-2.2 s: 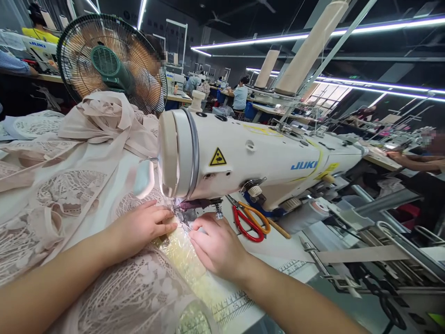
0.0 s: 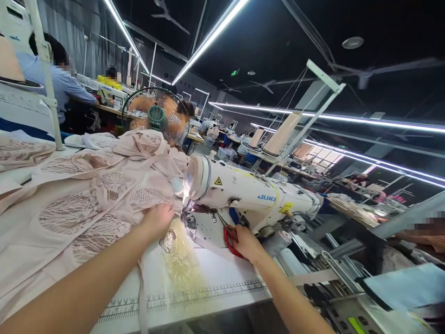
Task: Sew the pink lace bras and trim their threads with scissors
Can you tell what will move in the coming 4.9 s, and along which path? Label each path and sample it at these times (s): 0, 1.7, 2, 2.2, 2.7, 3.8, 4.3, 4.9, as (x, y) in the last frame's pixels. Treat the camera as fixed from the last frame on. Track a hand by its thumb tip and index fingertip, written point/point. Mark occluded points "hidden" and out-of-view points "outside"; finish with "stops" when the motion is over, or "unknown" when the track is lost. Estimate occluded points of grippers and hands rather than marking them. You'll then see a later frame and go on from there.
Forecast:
pink lace bra: (143, 204) (137, 205) (128, 214) (133, 214) (136, 205) (135, 255) outside outside
red and orange scissors: (230, 235) hidden hidden (206, 230) (207, 223) outside outside outside
left hand: (174, 222)/(173, 218) (169, 215)/(171, 214) (169, 213)/(169, 215) (169, 210)/(171, 212) (168, 208)/(173, 210) outside/(137, 273) unknown

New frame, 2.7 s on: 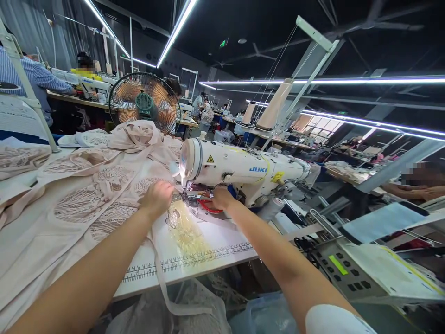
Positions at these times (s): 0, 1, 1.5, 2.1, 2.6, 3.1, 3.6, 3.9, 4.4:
pink lace bra: (139, 193) (145, 232) (149, 291) outside outside outside outside outside (203, 332)
red and orange scissors: (207, 201) outside outside outside outside outside outside outside (259, 324)
left hand: (169, 192)/(174, 194) (150, 293)/(150, 247) unknown
right hand: (209, 203)/(210, 198) outside unknown

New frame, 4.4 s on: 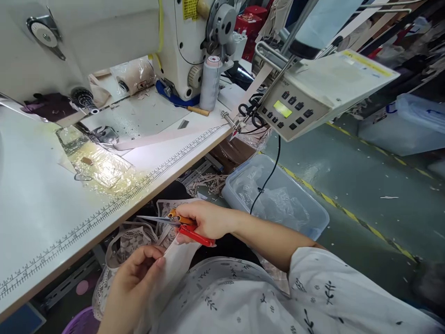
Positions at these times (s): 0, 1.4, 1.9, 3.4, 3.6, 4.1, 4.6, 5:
pink lace bra: (143, 255) (114, 283) (115, 282) (120, 278) (131, 281) (120, 290) (122, 297) (122, 295)
red and orange scissors: (182, 225) (204, 248) (202, 241) (164, 268) (159, 270) (167, 272) (173, 284) (171, 278)
left hand: (165, 256)/(162, 262) (153, 250)/(157, 261) (159, 251)/(163, 257) (148, 281)/(156, 280) (141, 292)/(141, 297) outside/(109, 332) outside outside
right hand: (174, 253)/(182, 232) (205, 252)/(209, 249) (189, 268)/(208, 239) (168, 274)/(175, 262) (161, 283)/(166, 269) (176, 274)/(175, 266) (180, 280)/(180, 274) (179, 277)/(181, 269)

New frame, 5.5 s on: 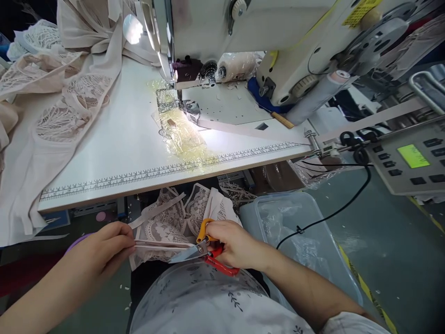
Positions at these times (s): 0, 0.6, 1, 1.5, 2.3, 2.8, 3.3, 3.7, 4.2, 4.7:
pink lace bra: (163, 237) (162, 237) (161, 242) (162, 242) (162, 244) (159, 241) (172, 237) (178, 237) (179, 239) (177, 230)
red and orange scissors: (207, 249) (209, 251) (209, 256) (208, 257) (208, 261) (208, 257) (216, 244) (223, 240) (224, 243) (213, 232)
left hand: (133, 246)/(132, 252) (122, 267)/(128, 271) (120, 262)/(128, 248) (147, 229)/(153, 240) (139, 255)/(147, 254) (133, 243)/(140, 243) (140, 231)/(132, 231) (152, 227)/(141, 215) (152, 226)/(143, 210) (159, 223)/(147, 207)
right hand: (210, 251)/(219, 248) (218, 253)/(221, 247) (214, 254)/(219, 253) (217, 261)/(220, 254) (216, 261)/(219, 257) (212, 260)/(218, 257) (200, 253)/(213, 243) (208, 248)/(219, 241) (210, 246)/(214, 243) (207, 239)/(215, 236)

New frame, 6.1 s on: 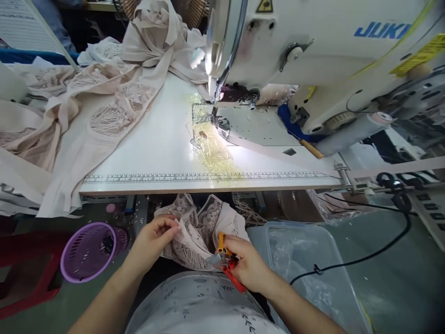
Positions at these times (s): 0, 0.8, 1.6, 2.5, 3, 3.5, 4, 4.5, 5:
pink lace bra: (189, 243) (192, 246) (191, 242) (195, 243) (190, 261) (209, 279) (206, 279) (179, 319) (182, 292)
red and orange scissors: (225, 260) (231, 257) (228, 260) (234, 251) (227, 273) (246, 243) (244, 240) (219, 246) (209, 223)
left hand: (181, 226)/(178, 230) (179, 230)/(180, 236) (179, 228)/(177, 233) (178, 220)/(169, 206) (177, 233)/(168, 205) (211, 242)/(208, 205) (207, 237)/(210, 233) (200, 266)/(177, 274) (200, 244)/(187, 255)
right hand: (218, 262)/(227, 264) (216, 258)/(232, 257) (217, 262)/(232, 264) (215, 268)/(223, 257) (210, 296)/(222, 274) (214, 253)/(224, 237) (214, 241)/(232, 236) (192, 258)/(209, 247) (184, 241)/(202, 228)

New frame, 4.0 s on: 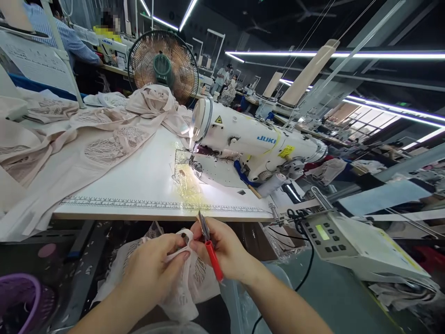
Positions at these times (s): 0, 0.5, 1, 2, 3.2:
pink lace bra: (179, 286) (157, 314) (158, 302) (157, 285) (155, 282)
red and orange scissors: (209, 246) (192, 250) (186, 238) (197, 274) (191, 267)
left hand: (182, 252)/(184, 250) (178, 268)/(158, 277) (176, 257)/(163, 271) (173, 248)/(160, 256) (171, 244)/(155, 254)
right hand: (189, 247)/(201, 244) (172, 260)/(185, 252) (165, 253)/(179, 243) (188, 293)/(203, 276) (178, 273)/(196, 270)

